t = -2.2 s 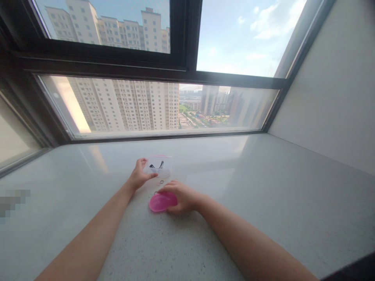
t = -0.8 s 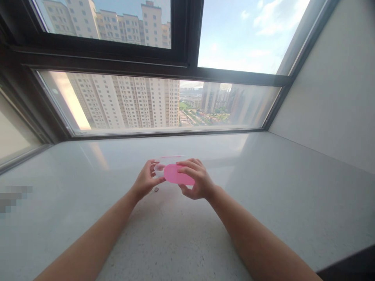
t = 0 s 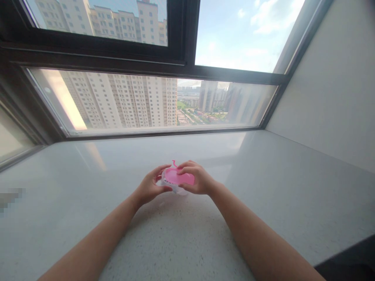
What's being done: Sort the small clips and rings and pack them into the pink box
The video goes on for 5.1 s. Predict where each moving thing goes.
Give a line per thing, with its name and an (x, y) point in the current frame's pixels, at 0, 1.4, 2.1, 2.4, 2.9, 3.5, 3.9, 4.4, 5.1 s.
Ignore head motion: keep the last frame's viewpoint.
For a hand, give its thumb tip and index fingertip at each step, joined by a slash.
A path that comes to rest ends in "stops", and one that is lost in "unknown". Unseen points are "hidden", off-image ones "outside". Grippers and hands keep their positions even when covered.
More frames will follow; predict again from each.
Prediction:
pink oval tray: (178, 177) (187, 154) (181, 168) (173, 171) (172, 171) (175, 169) stops
clear plastic box with pink handle: (174, 186) (187, 163) (180, 176) (172, 180) (171, 180) (173, 178) (176, 175) stops
left hand: (173, 190)/(172, 166) (172, 183)/(172, 169) (161, 185)/(168, 183) (154, 177)/(157, 179) (154, 183)/(157, 180) (146, 185)/(150, 184) (145, 184)/(147, 186) (150, 182)/(154, 181) (160, 187)/(162, 190)
right hand: (180, 188)/(177, 177) (192, 172)/(187, 153) (185, 181)/(176, 165) (178, 183)/(169, 166) (177, 182)/(168, 168) (175, 185)/(169, 177) (162, 201)/(160, 197) (163, 197)/(162, 196) (166, 195)/(165, 195)

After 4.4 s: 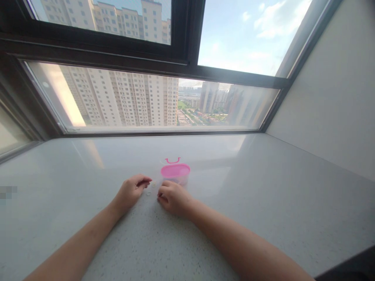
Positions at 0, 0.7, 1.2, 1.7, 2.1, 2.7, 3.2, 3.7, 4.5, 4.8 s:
left hand: (147, 183)/(152, 182) (158, 189)/(159, 192) (156, 187)/(159, 188) (159, 187)/(158, 184) (160, 186)/(160, 183) (159, 185)/(158, 180) (158, 186)/(159, 182) (160, 186)/(161, 184) (159, 182)/(160, 183) (158, 182)/(159, 183)
right hand: (160, 199)/(159, 198) (163, 197)/(162, 197) (167, 192)/(165, 191) (167, 191)/(166, 188) (165, 188)/(163, 184) (166, 187)/(165, 186) (167, 188)/(165, 188) (167, 188)/(165, 188) (168, 189)/(163, 189) (166, 186)/(165, 189)

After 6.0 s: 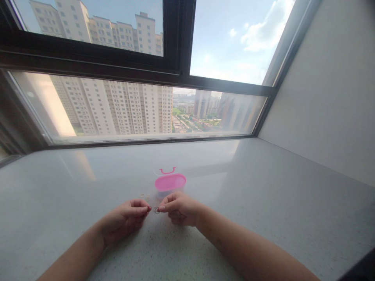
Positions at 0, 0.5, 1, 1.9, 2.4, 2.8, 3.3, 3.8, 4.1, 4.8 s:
left hand: (149, 209)/(148, 209) (150, 212)/(148, 212) (150, 213)/(149, 212) (151, 212)/(152, 212) (151, 212)/(151, 213) (151, 213)/(150, 213) (150, 216)/(149, 214) stops

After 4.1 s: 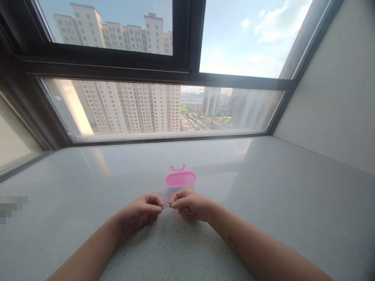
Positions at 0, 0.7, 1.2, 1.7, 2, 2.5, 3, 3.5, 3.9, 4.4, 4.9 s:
left hand: (162, 211)/(162, 207) (161, 211)/(161, 208) (162, 210)/(162, 208) (162, 208)/(162, 209) (162, 207)/(163, 208) (163, 207)/(162, 207) (164, 208)/(163, 208) (163, 208)/(163, 208) (164, 207)/(162, 208) (164, 207)/(163, 208) (167, 205)/(164, 207)

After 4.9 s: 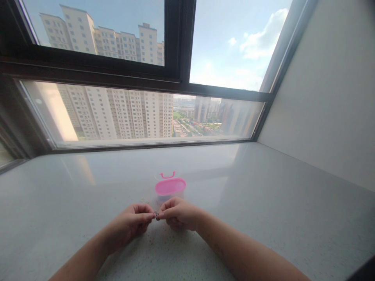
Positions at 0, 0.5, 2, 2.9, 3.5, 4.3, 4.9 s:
dark metal ring: (158, 216) (158, 205) (159, 210) (157, 209) (181, 178) (175, 178) (179, 183)
small silver ring: (155, 215) (157, 207) hidden hidden hidden hidden hidden
left hand: (155, 215)/(153, 218) (154, 210)/(156, 210) (155, 214)/(156, 208) (154, 215)/(154, 201) (151, 207)/(147, 197) (143, 198)/(142, 193) (142, 202)/(147, 197)
right hand: (160, 218)/(162, 218) (160, 205)/(163, 206) (157, 210)/(158, 213) (159, 210)/(159, 210) (181, 178)/(182, 178) (175, 180)/(175, 181) (161, 218)/(162, 222)

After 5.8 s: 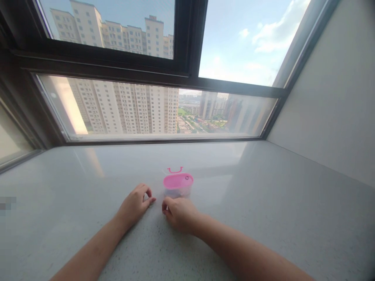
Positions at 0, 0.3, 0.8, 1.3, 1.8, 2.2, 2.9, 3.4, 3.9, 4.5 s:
left hand: (154, 198)/(151, 199) (154, 198)/(149, 199) (151, 195)/(153, 196) (158, 197)/(159, 197) (153, 190)/(152, 189) (156, 192)/(154, 191) (161, 213)/(160, 218) (164, 209)/(162, 215) (163, 209)/(161, 212) (163, 208)/(160, 211)
right hand: (167, 212)/(165, 210) (167, 214)/(164, 214) (162, 216)/(157, 215) (159, 214)/(158, 210) (161, 210)/(164, 211) (162, 211)/(162, 211) (162, 211)/(163, 212) (161, 208)/(163, 211) (162, 215)/(165, 217) (164, 209)/(167, 211)

